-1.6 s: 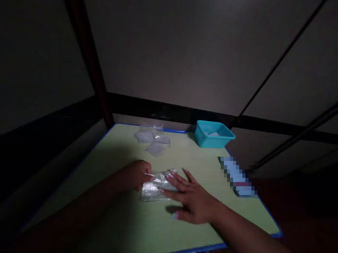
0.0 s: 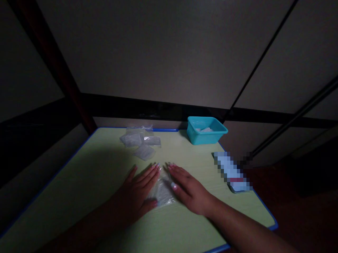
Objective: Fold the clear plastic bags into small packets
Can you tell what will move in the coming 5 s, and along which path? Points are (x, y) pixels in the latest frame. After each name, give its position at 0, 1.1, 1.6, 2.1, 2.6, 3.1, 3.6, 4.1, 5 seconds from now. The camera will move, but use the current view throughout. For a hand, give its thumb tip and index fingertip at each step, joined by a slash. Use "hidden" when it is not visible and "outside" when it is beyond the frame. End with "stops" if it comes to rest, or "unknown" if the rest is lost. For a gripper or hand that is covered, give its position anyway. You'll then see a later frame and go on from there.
clear plastic bag: (163, 193) (161, 194) (169, 186) (170, 184) (168, 185) (165, 190) (160, 190) (161, 188) (156, 191)
left hand: (156, 199)/(162, 173) (155, 201)/(152, 200) (160, 214)/(166, 203) (159, 215)/(168, 197) (160, 220)/(170, 196) (161, 220)/(172, 192) (158, 178)/(165, 174) (155, 179)/(151, 191) (154, 179)/(148, 192)
right hand: (173, 188)/(167, 171) (173, 187)/(167, 189) (191, 160)/(179, 169) (186, 161)/(186, 163) (176, 203)/(164, 179) (173, 224)/(164, 180) (167, 215)/(161, 184) (166, 219)/(163, 195) (168, 227)/(155, 196)

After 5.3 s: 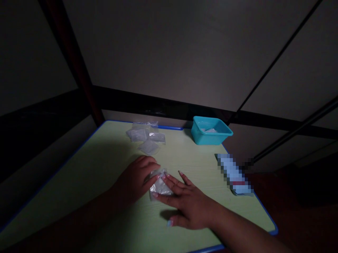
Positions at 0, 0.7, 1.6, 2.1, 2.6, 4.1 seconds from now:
clear plastic bag: (160, 185) (160, 184) hidden hidden (158, 190) (167, 147)
left hand: (157, 176)/(160, 169) (153, 184)/(164, 168) (146, 165)/(149, 144) (152, 172)/(156, 150) (150, 169)/(150, 147) (157, 166)/(159, 182)
right hand: (169, 229)/(156, 198) (171, 243)/(157, 196) (134, 193)/(133, 169) (134, 195)/(128, 167) (150, 170)/(141, 161) (167, 143)/(175, 146)

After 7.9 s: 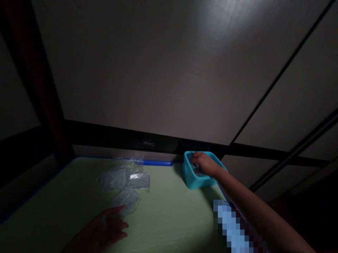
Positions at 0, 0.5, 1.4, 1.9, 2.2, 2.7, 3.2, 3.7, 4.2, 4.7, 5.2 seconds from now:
shiny folded plastic packet: (139, 181) (139, 181) (139, 181) (139, 181) (139, 181) (143, 183) (180, 167) (204, 168) (194, 164) hidden hidden
folded clear plastic packet: (127, 200) (127, 200) (127, 200) (127, 200) (127, 200) (127, 200) (127, 200) (127, 200) (127, 200) (128, 202) (136, 220)
left hand: (105, 215)/(118, 211) (107, 215)/(121, 212) (112, 207)/(112, 204) (114, 204)/(110, 202) (112, 205)/(109, 203) (112, 205)/(110, 202) (109, 206)/(113, 201) (108, 206)/(115, 202) (105, 206)/(113, 201) (124, 228)/(135, 205) (126, 239)/(136, 214)
right hand: (194, 171)/(191, 167) (196, 176)/(190, 176) (200, 163)/(200, 160) (160, 173)/(159, 170) (145, 179)/(146, 170) (147, 182)/(152, 179) (184, 160)/(186, 163) (203, 164)/(200, 162) (193, 169)/(187, 163) (194, 173)/(195, 174) (154, 204)/(158, 202)

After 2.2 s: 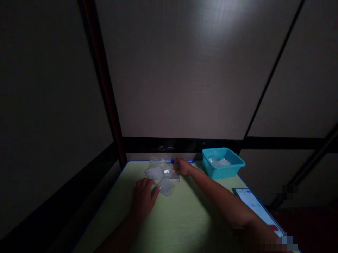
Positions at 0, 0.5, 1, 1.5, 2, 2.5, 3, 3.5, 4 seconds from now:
shiny folded plastic packet: (171, 174) (174, 175) (199, 157) (219, 158) (212, 158) hidden hidden hidden hidden
folded clear plastic packet: (166, 187) (166, 187) (166, 187) (166, 187) (166, 187) (167, 186) (175, 196) (170, 201) (169, 208)
left hand: (157, 187)/(155, 186) (158, 187)/(156, 186) (156, 187)/(158, 185) (155, 188)/(159, 186) (153, 190)/(157, 186) (167, 203)/(172, 189) (171, 206)/(174, 192) (167, 204)/(167, 192) (163, 200)/(164, 197)
right hand: (174, 172)/(174, 166) (177, 175)/(179, 172) (201, 152)/(203, 155) (219, 156)/(216, 155) (212, 163)/(206, 158) (212, 164)/(214, 165) (184, 186)/(188, 185) (174, 203)/(178, 197) (174, 204)/(175, 196)

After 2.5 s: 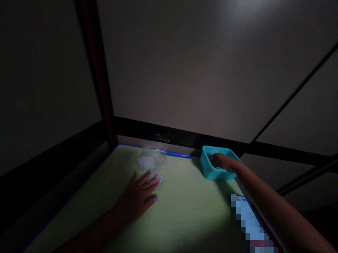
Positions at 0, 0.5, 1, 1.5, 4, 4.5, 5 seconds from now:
folded clear plastic packet: (157, 180) (164, 193) (157, 197) (156, 205) (227, 162) (221, 160) hidden
left hand: (155, 198)/(162, 184) (158, 204)/(164, 189) (154, 200)/(156, 186) (151, 195)/(151, 191) unknown
right hand: (211, 165)/(212, 166) (177, 184)/(180, 184) (162, 199)/(167, 193) (162, 201)/(165, 192) (229, 160)/(226, 159) (221, 160)/(220, 157) unknown

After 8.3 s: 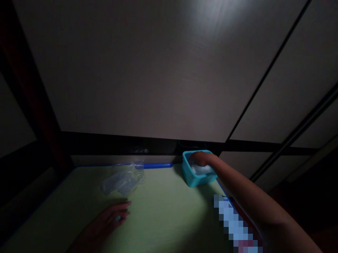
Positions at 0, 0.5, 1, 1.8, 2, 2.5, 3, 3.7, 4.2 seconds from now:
large clear plastic bag: (128, 176) (128, 176) (128, 176) (128, 176) (128, 176) (132, 179) outside outside outside
left hand: (118, 215)/(125, 207) (119, 214)/(125, 208) (119, 214)/(124, 208) (116, 217)/(122, 206) (111, 212)/(112, 199) (113, 216)/(114, 196) (122, 219)/(122, 202) (124, 246)/(143, 250) outside
right hand: (195, 165)/(190, 168) (193, 163)/(188, 159) (198, 174)/(190, 164) (196, 157)/(192, 146) (162, 180)/(157, 165) (138, 194)/(143, 177) outside/(161, 218) outside outside/(154, 246)

